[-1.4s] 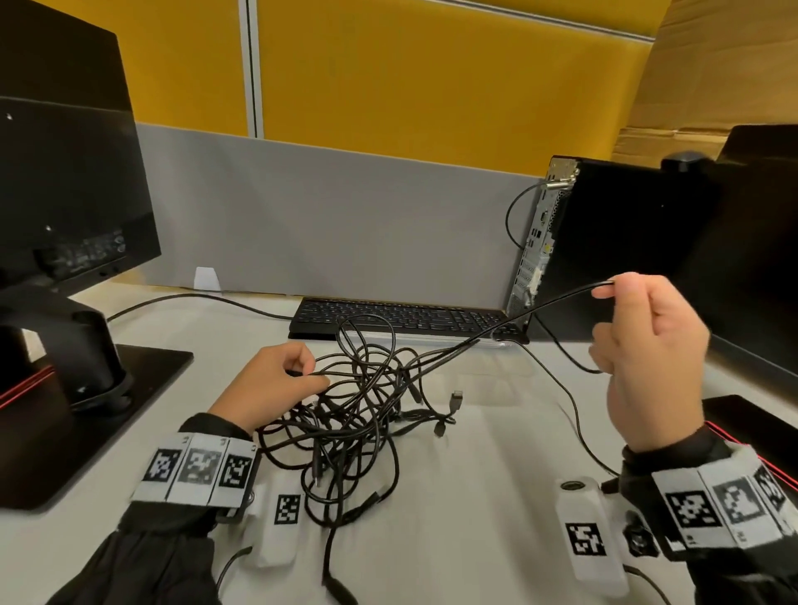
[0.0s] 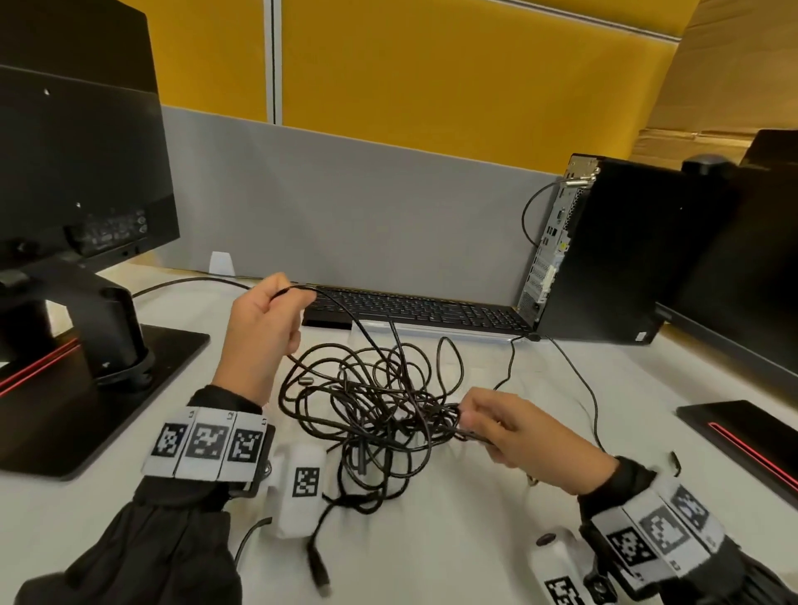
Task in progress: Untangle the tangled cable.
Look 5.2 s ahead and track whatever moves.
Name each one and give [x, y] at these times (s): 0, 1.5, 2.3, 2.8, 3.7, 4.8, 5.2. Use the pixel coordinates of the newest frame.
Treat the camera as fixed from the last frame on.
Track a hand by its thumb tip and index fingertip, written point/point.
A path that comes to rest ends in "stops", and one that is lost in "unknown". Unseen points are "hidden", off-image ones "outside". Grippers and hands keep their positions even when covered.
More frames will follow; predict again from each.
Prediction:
tangled bundle of black cables: [372, 409] [444, 440] [428, 439] [451, 458] [470, 455] [411, 453] [443, 463]
thin black cable: hidden hidden [489, 347] [516, 356] [505, 347] [672, 324] [641, 372]
left hand: [307, 293]/[294, 307] [318, 299]/[290, 323] [285, 293]/[262, 324] [338, 361]/[330, 367] [410, 84]/[442, 93] [436, 330]/[431, 352] [511, 358]/[506, 373]
right hand: [459, 413]/[469, 434] [545, 396]/[529, 402] [542, 330]/[525, 337] [600, 349]/[599, 339] [549, 362]/[540, 370] [680, 320]/[689, 306] [514, 354]/[498, 370]

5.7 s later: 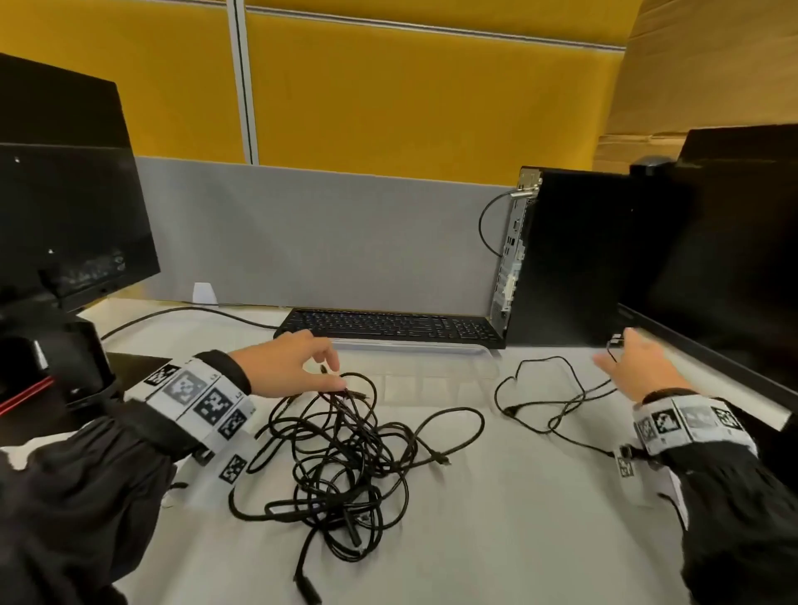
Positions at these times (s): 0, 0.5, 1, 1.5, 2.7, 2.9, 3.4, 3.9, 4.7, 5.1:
tangled bundle of black cables: [343, 462] [345, 469] [353, 457] [359, 448] [377, 453] [374, 452] [370, 452] [368, 452] [360, 456] [357, 456]
thin black cable: [559, 399] [578, 379] [527, 370] stops
left hand: [353, 390]/[342, 374] [347, 448]/[352, 385] [342, 421]/[348, 373] [337, 403]/[329, 353] [327, 361]/[333, 369] [324, 357]/[328, 362] [339, 360]/[313, 334] [328, 351]/[329, 383] [283, 323]/[323, 330] [274, 318]/[318, 317]
right hand: [593, 356]/[620, 337] [535, 410]/[520, 400] [440, 349]/[425, 342] [404, 399]/[391, 390] [419, 359]/[413, 354] [411, 358]/[399, 345] [379, 374]/[375, 380] [456, 335]/[453, 341] [372, 366]/[379, 384] [356, 376]/[352, 385]

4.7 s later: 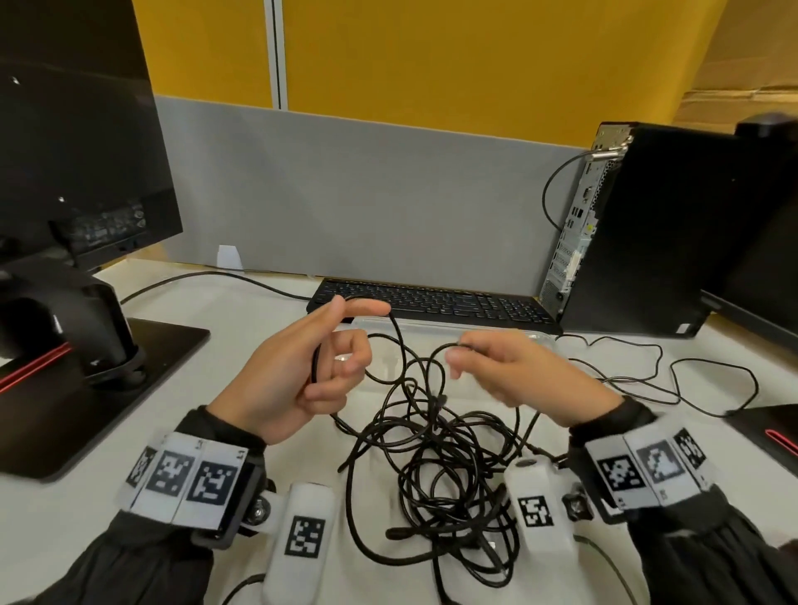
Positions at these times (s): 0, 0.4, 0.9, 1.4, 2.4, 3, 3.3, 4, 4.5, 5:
tangled bundle of black cables: [439, 468] [438, 469] [458, 462] [463, 458] [455, 450] [437, 458] [431, 424] [429, 445] [428, 457] [422, 461]
left hand: [343, 298]/[387, 308] [337, 291]/[389, 293] [257, 249]/[269, 284] [386, 336]/[391, 352] [434, 340]/[428, 353] [451, 367]/[438, 378] [408, 318]/[373, 349] [405, 318]/[391, 356] [409, 318]/[407, 348] [407, 331]/[422, 347]
right hand: [442, 354]/[449, 376] [421, 365]/[416, 375] [526, 295]/[513, 322] [575, 279]/[557, 328] [470, 385]/[457, 380] [490, 322]/[474, 337] [569, 287]/[551, 293] [597, 220]/[579, 236] [483, 240]/[499, 278] [450, 290]/[449, 256]

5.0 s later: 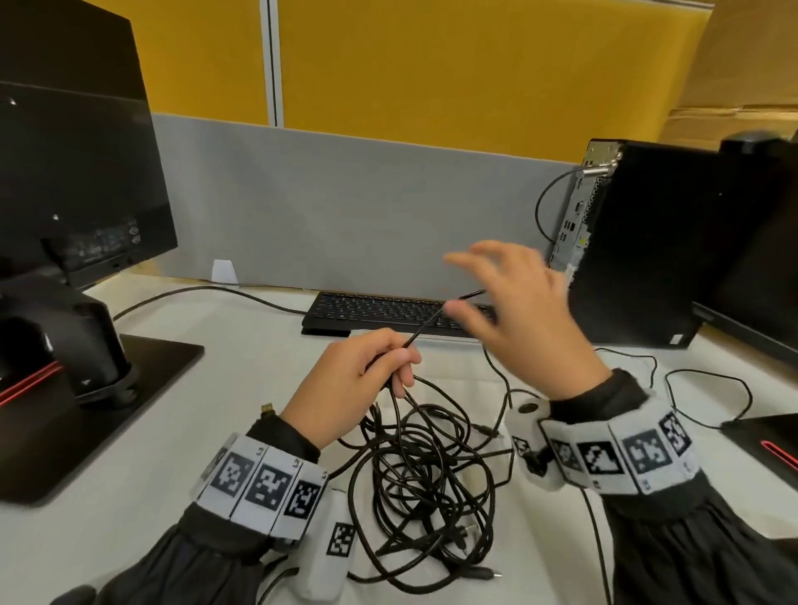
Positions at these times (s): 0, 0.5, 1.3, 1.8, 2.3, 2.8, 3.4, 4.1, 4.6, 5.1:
tangled bundle of black cables: [420, 480] [431, 477] [422, 460] [418, 465] [439, 461] [412, 465] [402, 455] [396, 456] [388, 460] [432, 419]
left hand: [403, 348]/[419, 364] [403, 335]/[406, 376] [377, 326]/[390, 363] [391, 332]/[383, 366] [407, 335]/[401, 373] [346, 337]/[367, 358] [318, 360]/[348, 360] [301, 368]/[327, 362] [299, 354]/[324, 355] [370, 355]/[342, 393]
right hand: [446, 307]/[444, 272] [438, 285]/[449, 326] [518, 253]/[533, 207] [373, 385]/[402, 387] [545, 226]/[532, 270] [611, 319]/[626, 299] [591, 239]/[576, 263] [593, 325]/[596, 310] [456, 453]/[464, 459] [504, 361]/[488, 364]

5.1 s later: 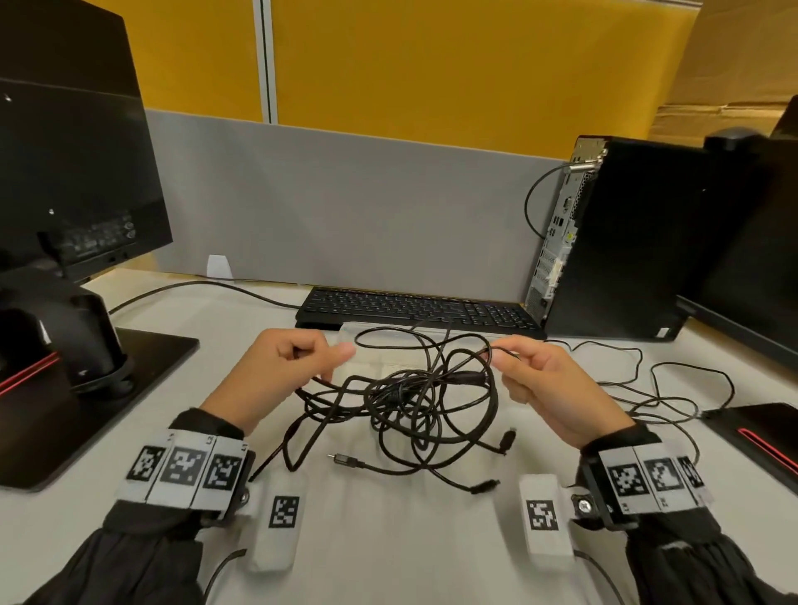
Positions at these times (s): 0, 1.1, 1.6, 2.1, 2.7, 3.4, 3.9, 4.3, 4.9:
tangled bundle of black cables: [418, 405] [401, 436] [396, 429] [399, 448] [412, 456] [416, 457] [411, 460] [423, 457] [441, 455]
left hand: [357, 344]/[331, 381] [361, 326]/[370, 338] [275, 290]/[282, 278] [391, 342]/[383, 374] [406, 352]/[413, 342] [401, 342]/[400, 293] [284, 264]/[299, 298] [349, 278]/[317, 205] [368, 214]/[366, 260]
right hand: [488, 350]/[473, 353] [353, 369]/[360, 360] [409, 409]/[409, 427] [408, 387]/[405, 411] [414, 371]/[414, 399] [409, 392]/[419, 418] [418, 405]/[433, 433] [431, 377]/[443, 405] [433, 382]/[455, 414]

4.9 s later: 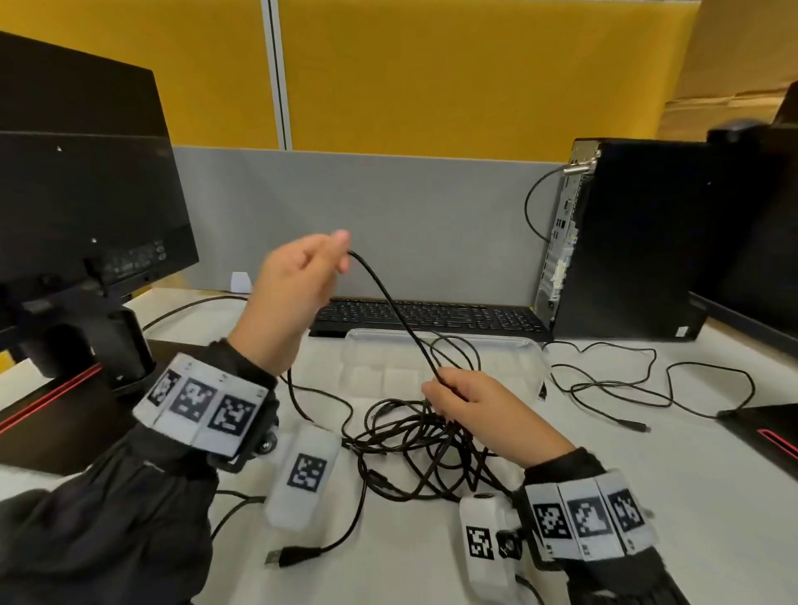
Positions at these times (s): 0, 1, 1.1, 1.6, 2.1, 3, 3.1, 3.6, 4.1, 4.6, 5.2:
tangled bundle of black cables: [420, 447] [412, 456] [415, 453] [420, 452] [435, 432] [473, 363] [484, 359] [462, 377] [428, 404] [399, 433] [434, 441]
left hand: [346, 228]/[345, 269] [332, 218]/[331, 216] [241, 163]/[242, 152] [292, 310]/[290, 295] [357, 389]/[372, 383] [369, 392]/[367, 380] [397, 418]/[407, 378] [340, 324]/[336, 346] [327, 293]/[324, 333] [350, 318]/[350, 352] [215, 279]/[233, 297]
right hand: [419, 380]/[439, 410] [418, 419]/[424, 427] [426, 419]/[433, 435] [448, 431]/[434, 402] [490, 410]/[461, 383] [552, 356]/[576, 342] [555, 351]/[577, 340] [547, 356]/[557, 336] [487, 377]/[478, 364] [349, 396]/[360, 415] [410, 403]/[443, 421]

